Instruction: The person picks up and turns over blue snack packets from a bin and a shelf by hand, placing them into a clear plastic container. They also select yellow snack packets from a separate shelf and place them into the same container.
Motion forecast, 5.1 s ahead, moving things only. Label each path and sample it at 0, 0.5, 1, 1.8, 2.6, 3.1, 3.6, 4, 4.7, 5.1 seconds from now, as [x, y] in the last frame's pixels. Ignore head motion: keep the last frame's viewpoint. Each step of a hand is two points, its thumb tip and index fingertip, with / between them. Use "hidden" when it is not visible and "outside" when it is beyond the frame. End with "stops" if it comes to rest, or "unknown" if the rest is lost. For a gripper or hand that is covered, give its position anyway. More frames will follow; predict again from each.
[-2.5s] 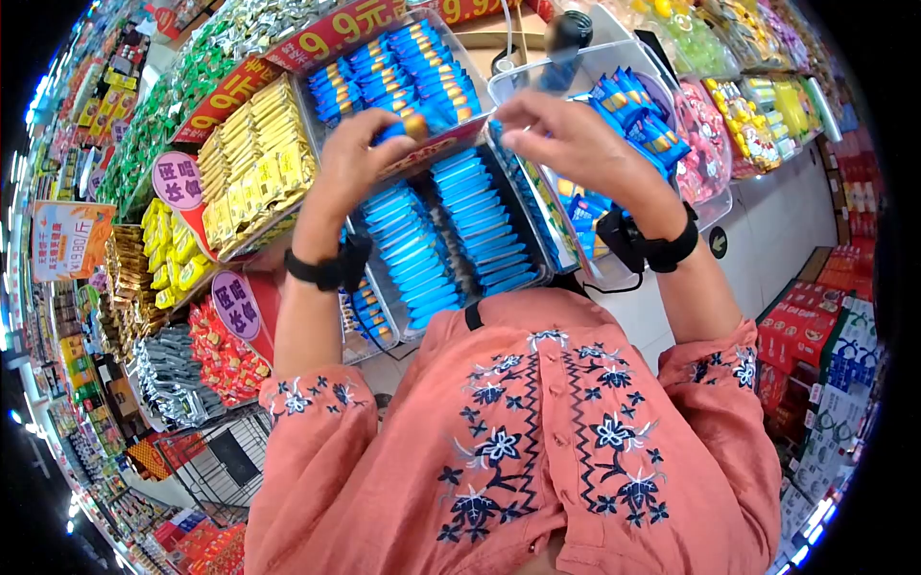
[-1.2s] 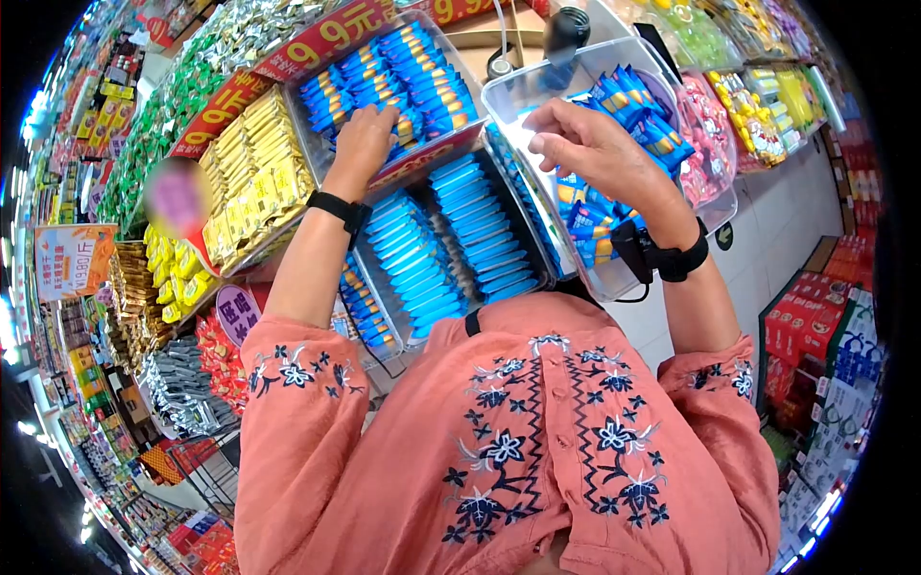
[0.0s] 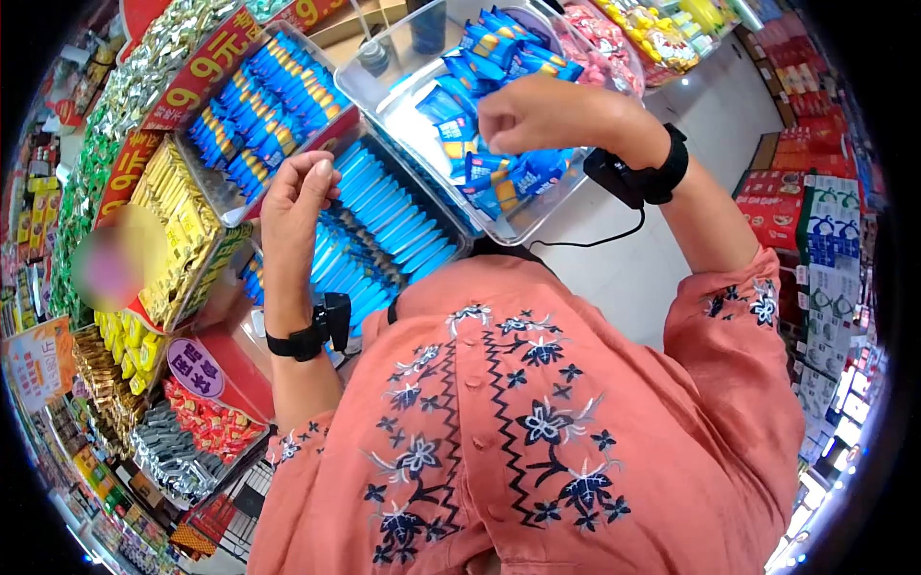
blue snack packet: [538, 171] [535, 169] [546, 118] [327, 130] [303, 173] [340, 224] [249, 146] [268, 149] [279, 147] hidden
left hand: [322, 163]/[329, 157] [335, 180]/[343, 176] [335, 176]/[346, 171] [331, 156]/[338, 131] [311, 177]/[272, 135] [341, 224]/[332, 202] [252, 147]/[243, 146] [276, 147]/[263, 145] [282, 147]/[278, 133] [274, 139]/[265, 132]
right hand: [498, 146]/[499, 136] [556, 179]/[558, 164] [563, 100]/[574, 102] [367, 136]/[358, 122] [343, 148]/[346, 149] [370, 182]/[377, 179] [385, 103]/[380, 96] [397, 89]/[392, 89] [417, 78]/[417, 81] [490, 77]/[487, 76]

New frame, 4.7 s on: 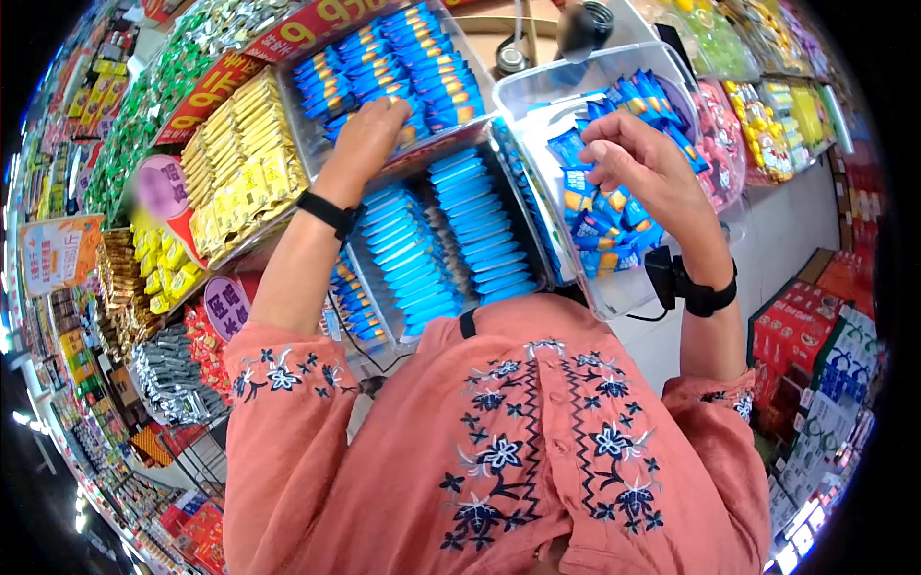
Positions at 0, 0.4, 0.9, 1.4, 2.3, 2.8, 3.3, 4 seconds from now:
blue snack packet: hidden hidden [627, 256] [652, 248] [528, 189] [384, 111] [407, 131] hidden
left hand: [404, 131]/[404, 116] [412, 130]/[402, 116] [480, 213]/[476, 204] [487, 232]/[484, 223] [497, 204]/[513, 191] [376, 124]/[366, 103] [401, 140]/[402, 125] [409, 136]/[403, 133]
right hand: [597, 148]/[590, 145] [653, 172]/[647, 164] [641, 256]/[638, 245] [666, 248]/[664, 241] [594, 205]/[585, 195] [584, 196]/[571, 191] [584, 173]/[571, 174] [627, 161]/[612, 162]

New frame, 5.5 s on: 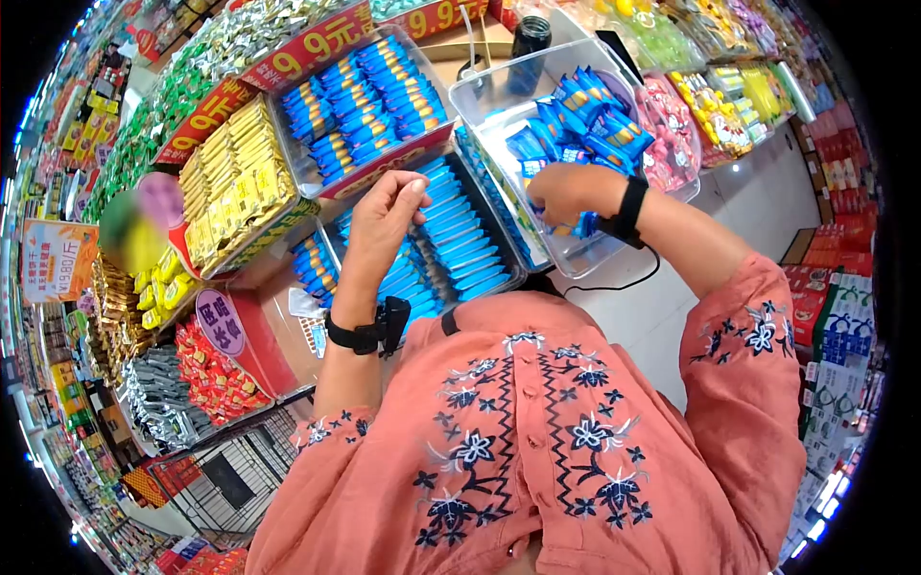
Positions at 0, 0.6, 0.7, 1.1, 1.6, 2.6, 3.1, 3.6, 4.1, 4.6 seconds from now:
blue snack packet: [567, 223] [523, 135] [512, 139] [486, 141] [446, 170] [313, 117] [319, 124] [323, 124] hidden hidden
left hand: [418, 183]/[427, 182] [488, 152]/[490, 141] [492, 157]/[491, 144] [472, 167]/[472, 157] [438, 184]/[446, 147] [303, 133]/[297, 118] [308, 132]/[308, 119] [311, 126]/[310, 120] [315, 129]/[313, 117] [308, 128]/[300, 116]
right hand: [550, 219]/[550, 211] [555, 119]/[553, 127] [544, 123]/[543, 131] [499, 147]/[495, 149] [458, 183]/[470, 163] [478, 149]/[472, 130] [480, 153]/[473, 136] [479, 153]/[474, 137] [520, 128]/[514, 118] [554, 141]/[550, 136]

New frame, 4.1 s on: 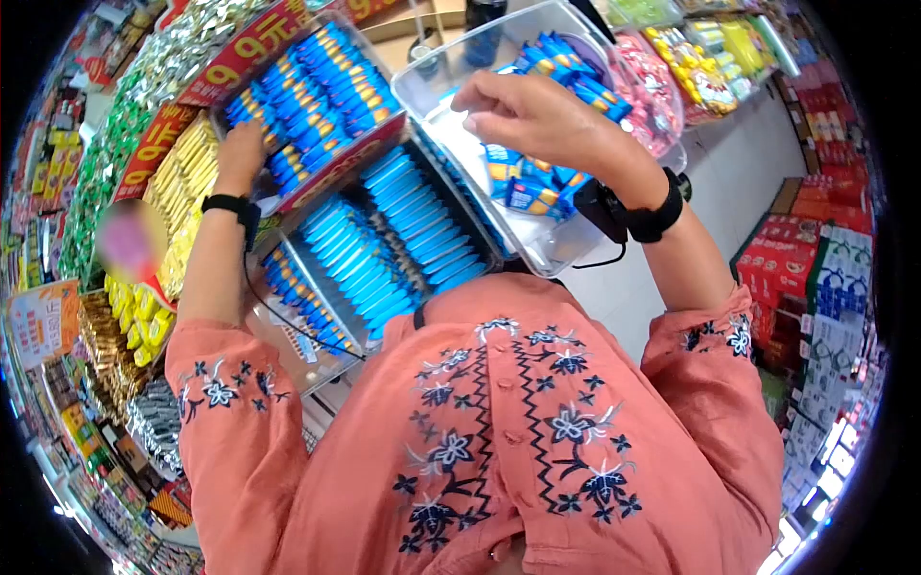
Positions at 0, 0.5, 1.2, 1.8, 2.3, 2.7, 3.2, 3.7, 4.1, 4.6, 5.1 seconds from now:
blue snack packet: hidden [502, 158] [502, 158] [503, 155] [505, 161] [466, 175] [466, 145] [493, 169] [499, 192] [309, 144] [262, 141]
left hand: [262, 138]/[258, 126] [253, 141]/[243, 129] [369, 185]/[373, 179] [367, 216]/[372, 210] [400, 217]/[410, 207] [443, 197]/[449, 183] [484, 179]/[475, 155] [430, 190]/[422, 169] [480, 207]/[469, 162] [311, 163]/[300, 150] [259, 151]/[250, 142]
right hand: [471, 124]/[464, 110] [515, 129]/[511, 122] [508, 150]/[503, 134] [499, 155]/[509, 144] [535, 122]/[521, 127] [496, 136]/[470, 137] [504, 162]/[475, 155] [532, 150]/[502, 161] [521, 181]/[504, 180] [530, 151]/[511, 140] [523, 161]/[510, 149]

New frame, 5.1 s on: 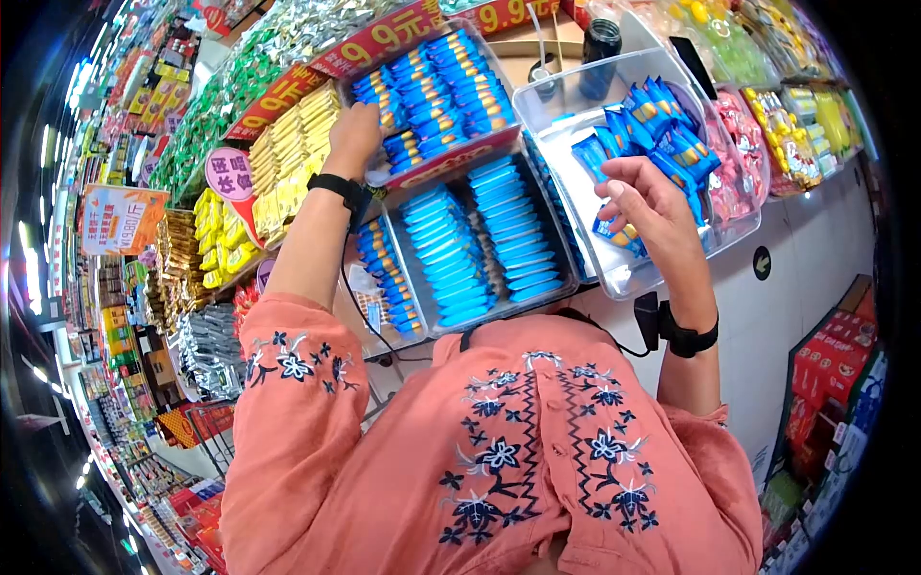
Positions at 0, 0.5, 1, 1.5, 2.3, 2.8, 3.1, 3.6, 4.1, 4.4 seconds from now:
left hand: [382, 128]/[375, 118] [386, 123]/[385, 115] [391, 122]/[388, 113] [396, 124]/[393, 113] [398, 125]/[390, 115] [405, 111]/[391, 107] [464, 149]/[458, 147] [489, 204]/[487, 205] [503, 219]/[501, 217] [574, 213]/[569, 210]
right hand: [613, 184]/[605, 174] [610, 180]/[599, 172] [615, 183]/[603, 175] [616, 185]/[607, 177] [632, 198]/[622, 189] [678, 177]/[668, 168] [688, 182]/[683, 173] [685, 207]/[681, 198] [698, 201]/[700, 199] [719, 172]/[719, 179]

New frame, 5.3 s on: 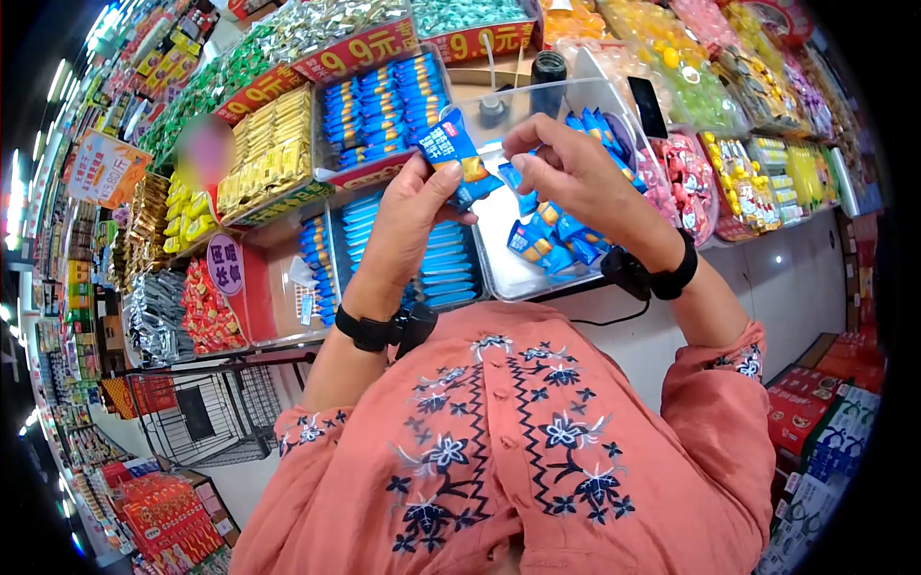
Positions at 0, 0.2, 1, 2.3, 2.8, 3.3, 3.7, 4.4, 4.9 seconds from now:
blue snack packet: [456, 157] [453, 153] [423, 174] [356, 139] hidden hidden hidden hidden hidden
blue snack packet: [532, 246] [532, 246] [532, 246] [532, 246] [532, 246] [530, 247] [528, 221] [496, 178] [449, 165]
left hand: [453, 163]/[463, 152] [449, 160]/[455, 143] [412, 179]/[415, 158] [349, 134]/[350, 131] [346, 137]/[345, 130] [371, 151]/[358, 147] [407, 188]/[404, 188] [490, 178]/[490, 172] [442, 169]/[454, 158]
right hand: [520, 163]/[513, 152] [492, 176]/[488, 165] [447, 177]/[455, 157] [497, 175]/[501, 166] [527, 196]/[531, 189] [519, 233]/[522, 224] [515, 214]/[520, 208] [511, 141]/[503, 156] [482, 164]/[481, 178]

